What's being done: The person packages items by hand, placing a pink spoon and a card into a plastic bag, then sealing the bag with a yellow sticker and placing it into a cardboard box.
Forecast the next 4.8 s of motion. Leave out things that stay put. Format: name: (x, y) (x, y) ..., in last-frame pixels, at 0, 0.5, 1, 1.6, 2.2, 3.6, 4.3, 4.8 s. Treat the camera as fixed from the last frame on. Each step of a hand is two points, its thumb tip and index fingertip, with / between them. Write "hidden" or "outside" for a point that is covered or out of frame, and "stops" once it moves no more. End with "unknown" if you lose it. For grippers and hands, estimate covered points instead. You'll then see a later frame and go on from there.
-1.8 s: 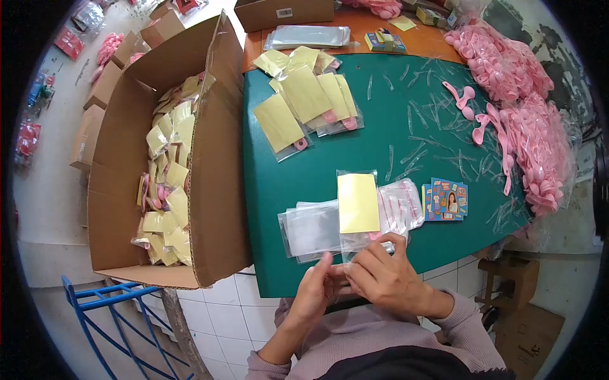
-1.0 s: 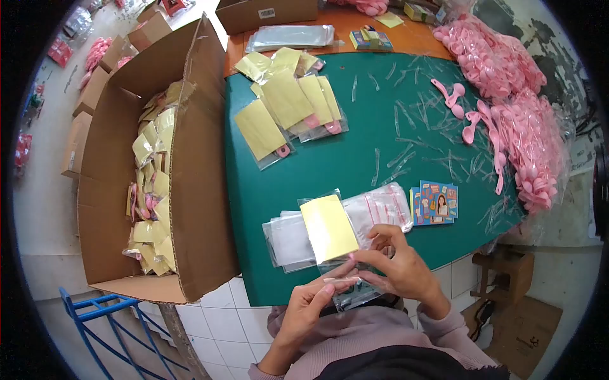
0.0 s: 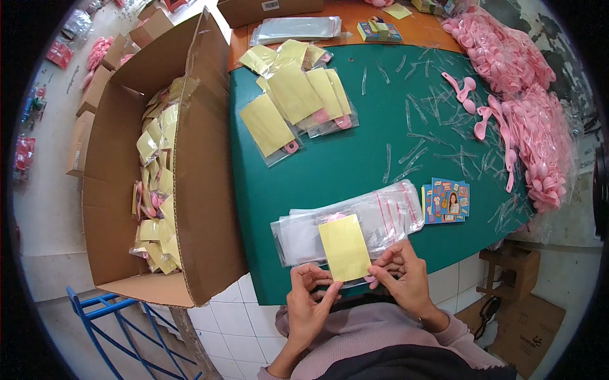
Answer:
clear packet with yellow card and pink spoon: (344, 249) (287, 119) stops
clear plastic bag: hidden hidden hidden (344, 235) (337, 260) (350, 263) (350, 268) (374, 274)
pink plastic spoon: (465, 89) (465, 89) hidden hidden (428, 196) (342, 268) (343, 269) (375, 276)
blue picture card with yellow back: (451, 198) (451, 198) (451, 198) (451, 198) (451, 198) (457, 205) (404, 233) (384, 222)
left hand: (337, 283)/(326, 271) (298, 186)/(264, 140) (359, 221)/(356, 205) (353, 219)/(352, 216) (365, 231)/(357, 212) (356, 232)/(374, 237) (358, 233)/(369, 241) (386, 271)/(370, 212)
right hand: (374, 267)/(381, 259) (446, 129)/(438, 117) (470, 115)/(468, 108) (471, 120)/(465, 114) (462, 187)/(467, 174) (474, 203)/(479, 194) (428, 221)/(435, 214) (387, 269)/(390, 255)

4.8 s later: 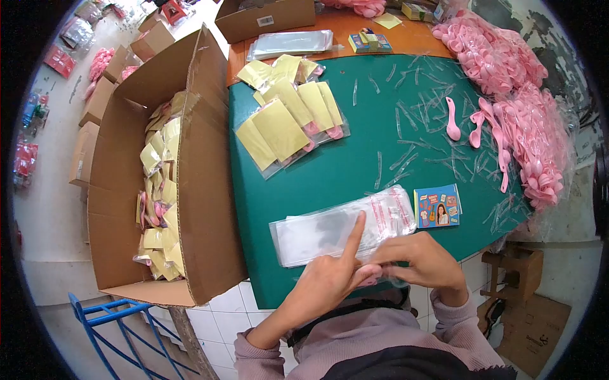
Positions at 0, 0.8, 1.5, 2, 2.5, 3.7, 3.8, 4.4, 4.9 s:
clear plastic bag: (366, 275) (345, 223) (339, 227) (333, 231) (333, 229) (334, 246) (334, 247) (317, 186) (268, 177)
blue picture card with yellow back: (373, 225) (342, 210) (337, 217) (330, 225) (327, 219) (333, 243) (333, 244) (317, 184) (265, 175)
pink plastic spoon: (452, 121) (452, 121) (452, 121) (452, 121) (452, 121) (452, 121) (452, 121) (452, 121) (464, 117)
left hand: (378, 273)/(360, 216) (324, 267)/(310, 233) (324, 274)/(316, 241) (329, 274)/(328, 244) (332, 273)/(346, 260) (333, 282)/(322, 275) (331, 281)/(318, 277) (321, 232)/(288, 186) (351, 229)/(346, 201)
right hand: (379, 271)/(381, 257) (372, 265)/(372, 242) (338, 299)/(339, 289) (344, 308)/(344, 300) (432, 199)/(431, 167) (363, 264)/(369, 260) (364, 263)/(371, 258) (376, 222)/(377, 185) (460, 91)/(465, 93)

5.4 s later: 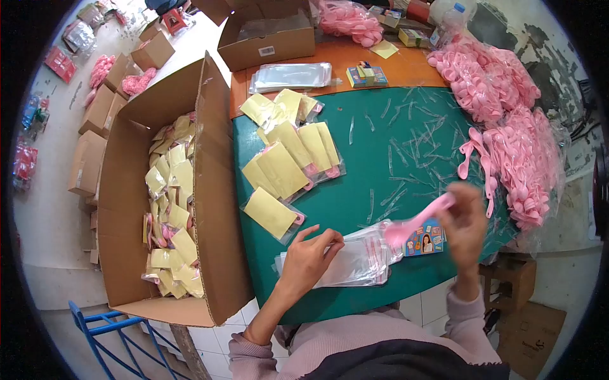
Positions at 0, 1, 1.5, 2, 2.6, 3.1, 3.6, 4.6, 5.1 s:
clear plastic bag: (343, 256) (340, 273) (344, 268) (339, 270) (359, 269) (360, 269) (353, 267) (344, 267) (354, 235)
pink plastic spoon: (419, 219) (355, 261) (332, 280) (333, 279) (353, 282) (352, 282) (340, 279) (339, 273) hidden
blue picture card with yellow back: (424, 238) (424, 238) (432, 236) (433, 222) (371, 261) (368, 266) (357, 265) (343, 264) (349, 223)
left hand: (341, 248)/(337, 242) (343, 257)/(351, 252) (336, 247)/(353, 248) (343, 247)/(358, 250) (365, 261)/(368, 237) (364, 264)/(367, 238) (349, 252)/(358, 245) (330, 283)/(327, 238) (328, 271)/(324, 243)
right hand: (440, 205)/(446, 190) (378, 266)/(378, 236) (440, 236)/(448, 220) (447, 216)/(452, 209) (378, 265)/(378, 253) (370, 270)/(369, 258) (373, 264)/(370, 248) (378, 260)/(382, 255) (369, 255)/(375, 239)

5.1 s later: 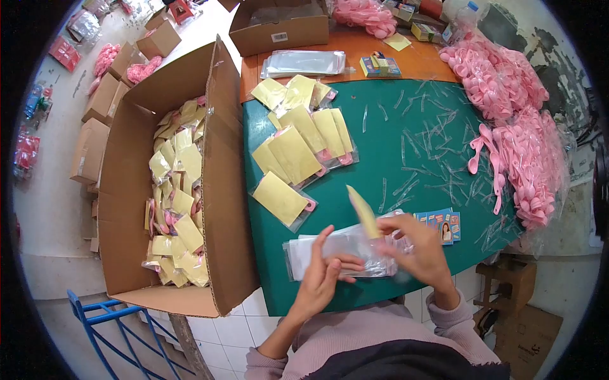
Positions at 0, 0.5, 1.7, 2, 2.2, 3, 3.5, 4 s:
clear plastic bag: (369, 223) (344, 233) (350, 232) (346, 240) (345, 235) (341, 236) (335, 223) (313, 138)
blue picture card with yellow back: (363, 211) (344, 223) (348, 221) (345, 230) (344, 230) (340, 233) (333, 220) (312, 136)
left hand: (341, 260)/(336, 231) (326, 280)/(319, 252) (340, 277)/(359, 269) (343, 284)/(343, 273) (342, 275)/(339, 270) (331, 265)/(329, 258) (319, 260)/(309, 231) (304, 191)/(286, 164)
right hand: (384, 244)/(390, 228) (346, 293)/(345, 279) (370, 279)/(370, 257) (369, 271)/(370, 262) (370, 267)/(370, 261) (366, 256)/(363, 237) (366, 247)/(359, 220) (308, 166)/(303, 131)

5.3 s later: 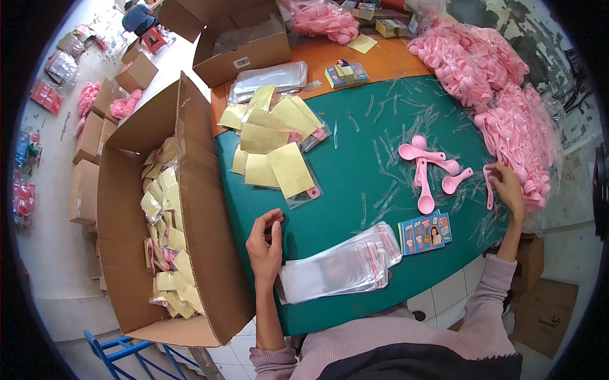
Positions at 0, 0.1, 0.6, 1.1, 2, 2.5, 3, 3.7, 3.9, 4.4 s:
clear plastic bag: hidden hidden hidden hidden hidden hidden (334, 269) (325, 288) (322, 289) (335, 291)
pink plastic spoon: (419, 153) (419, 153) (419, 153) (419, 153) (432, 182) (420, 188) (381, 249) (371, 257) (369, 259) (356, 274)
pink plastic spoon: (489, 187) (489, 185) (465, 172) stops
left hand: (276, 222)/(277, 212) (277, 221)/(278, 211) (277, 222)/(277, 212) (277, 222)/(277, 211) (350, 253)/(354, 238) (350, 261)/(347, 244) (339, 251)/(333, 243) (337, 275)/(330, 253) (334, 273)/(326, 253) (333, 278)/(344, 274)
right hand: (491, 179)/(487, 167) (491, 190)/(490, 179) (542, 128)/(518, 99) (445, 138)/(439, 129) (442, 198)/(430, 198) (434, 206)/(425, 187) (409, 258)/(398, 245) (400, 251)/(405, 235) (394, 252)/(405, 236) (383, 272)/(387, 251)

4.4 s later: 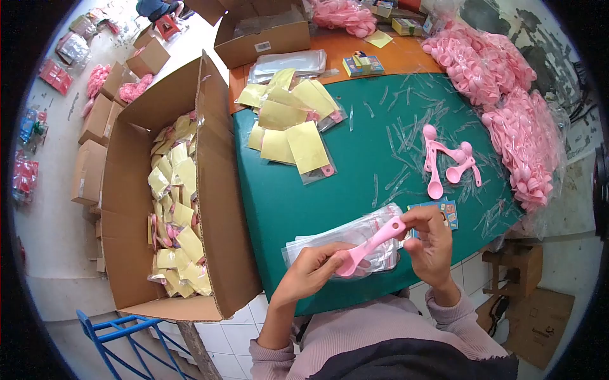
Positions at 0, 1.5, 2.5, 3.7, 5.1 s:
clear plastic bag: (347, 266) (368, 269) (342, 241) (335, 240) (341, 247)
pink plastic spoon: (371, 245) (362, 281) hidden hidden hidden
blue picture card with yellow back: hidden (372, 264) (335, 231) (333, 231) (340, 244)
left hand: (346, 251)/(357, 250) (369, 270)/(369, 229) (316, 264)/(296, 239) (337, 283)/(324, 272) (336, 277)/(330, 272)
right hand: (401, 239)/(403, 221) (383, 267)/(380, 253) (365, 265)/(361, 248) (354, 302)/(354, 296) (365, 262)/(367, 257)

